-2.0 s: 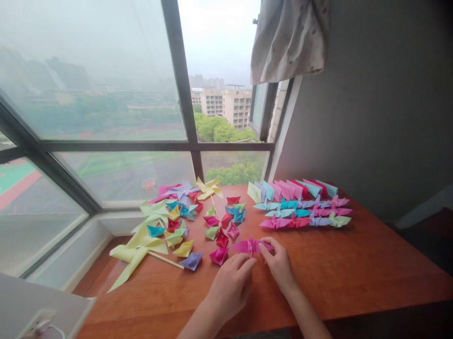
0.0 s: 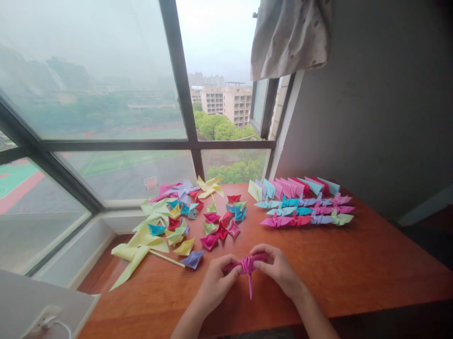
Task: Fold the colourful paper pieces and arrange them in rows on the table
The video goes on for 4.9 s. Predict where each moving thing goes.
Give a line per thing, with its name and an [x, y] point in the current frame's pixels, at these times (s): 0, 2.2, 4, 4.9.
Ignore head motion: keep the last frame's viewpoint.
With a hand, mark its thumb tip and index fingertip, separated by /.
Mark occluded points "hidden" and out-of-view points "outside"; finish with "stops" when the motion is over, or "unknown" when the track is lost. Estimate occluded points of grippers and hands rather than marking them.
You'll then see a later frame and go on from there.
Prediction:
magenta paper crane: [247, 266] [369, 226] [358, 217] [358, 217]
left hand: [245, 269]/[245, 273] [246, 268]/[242, 285] [246, 272]/[244, 285] [185, 264]/[185, 256]
right hand: [253, 263]/[251, 256] [374, 239]/[376, 242] unknown

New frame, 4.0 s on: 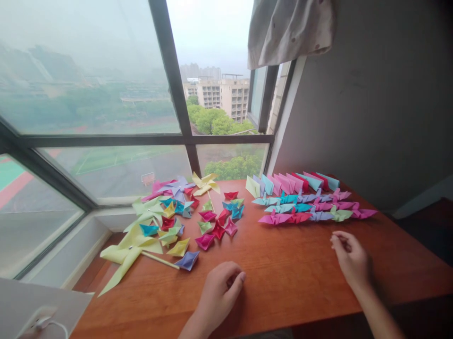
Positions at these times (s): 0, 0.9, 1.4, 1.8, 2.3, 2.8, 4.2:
lavender paper boat: [187, 261] [187, 261] [190, 264] [202, 269] [235, 268] [257, 246] [281, 238]
left hand: [243, 274]/[241, 286] [178, 267]/[179, 258] [181, 270]/[184, 264] [191, 271]/[196, 266] [224, 266]/[231, 265] [226, 265]/[231, 256] [229, 268]/[234, 263]

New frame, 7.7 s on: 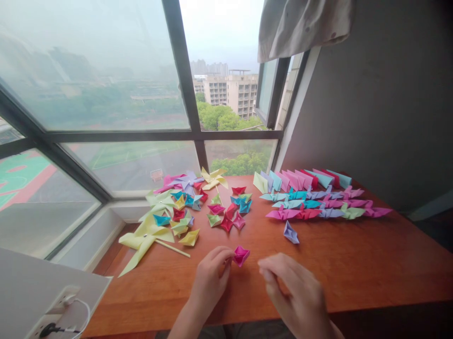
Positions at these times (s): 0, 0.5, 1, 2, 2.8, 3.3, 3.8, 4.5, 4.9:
magenta paper boat: [241, 255] [253, 263] [299, 240] [305, 232] stops
yellow paper boat: [190, 238] [190, 238] [190, 238] [190, 238] [190, 238] [190, 238] [190, 238] [196, 247] [236, 261]
left hand: [228, 260]/[238, 258] [240, 265]/[250, 266] [230, 258]/[239, 255] [232, 260]/[240, 260] [232, 260]/[240, 259] [232, 260]/[239, 259] [202, 246]/[206, 238] [185, 250]/[188, 246] [221, 262]/[229, 260]

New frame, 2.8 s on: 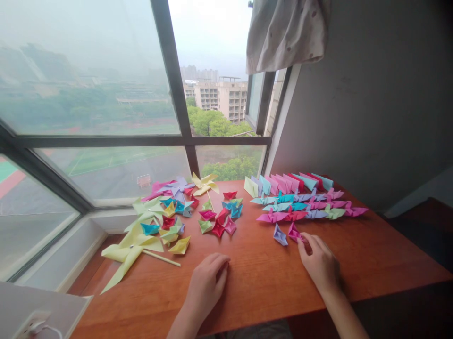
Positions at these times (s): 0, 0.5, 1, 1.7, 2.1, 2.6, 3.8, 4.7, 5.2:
yellow paper boat: [180, 246] [180, 246] [180, 246] [187, 255] [228, 267] [240, 270] [309, 231] stops
left hand: [224, 266]/[232, 265] [224, 266]/[231, 264] [193, 254]/[198, 245] [176, 259]/[179, 254] [213, 269]/[221, 266] [226, 271]/[234, 265] [226, 271]/[233, 267] stops
right hand: [301, 240]/[301, 235] [294, 250]/[289, 243] [264, 261]/[254, 258] [263, 258]/[254, 256] [255, 265]/[250, 265] [254, 268]/[249, 270] [316, 240]/[314, 238] [300, 241]/[296, 238] [300, 242]/[297, 238]

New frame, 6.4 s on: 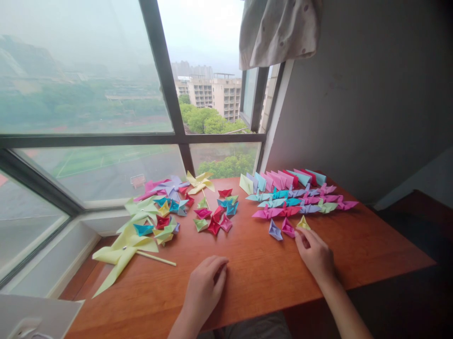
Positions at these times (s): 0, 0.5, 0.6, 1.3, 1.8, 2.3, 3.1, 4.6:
red paper boat: [214, 228] [214, 228] [214, 228] [214, 228] [214, 228] [214, 228] [214, 230] [316, 224]
left hand: [224, 268]/[230, 266] [223, 267]/[230, 265] [223, 268]/[230, 266] [223, 267]/[230, 266] [224, 268]/[231, 266] [223, 264]/[229, 263] [211, 241]/[214, 242] [226, 263]/[233, 261]
right hand: [299, 234]/[297, 229] [307, 229]/[308, 225] [307, 229]/[308, 225] [309, 233]/[306, 230] [309, 234]/[306, 230] [314, 234]/[311, 229] [273, 252]/[266, 247] [326, 232]/[325, 232]

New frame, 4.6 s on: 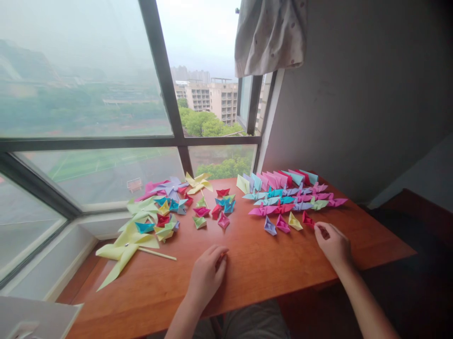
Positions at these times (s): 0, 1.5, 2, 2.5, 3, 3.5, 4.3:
light green paper boat: [200, 222] [200, 222] [200, 222] [200, 222] [202, 224] [212, 229] [237, 255]
left hand: [223, 257]/[230, 255] [224, 258]/[230, 257] [224, 257]/[230, 256] [205, 225]/[206, 220] [207, 226]/[205, 228] [204, 238]/[209, 236] [226, 256]/[236, 256]
right hand: [317, 227]/[316, 227] [313, 227]/[311, 224] [293, 238]/[289, 234] [255, 250]/[248, 248] [256, 249]/[249, 247] [255, 248]/[249, 247] [249, 256]/[244, 256]

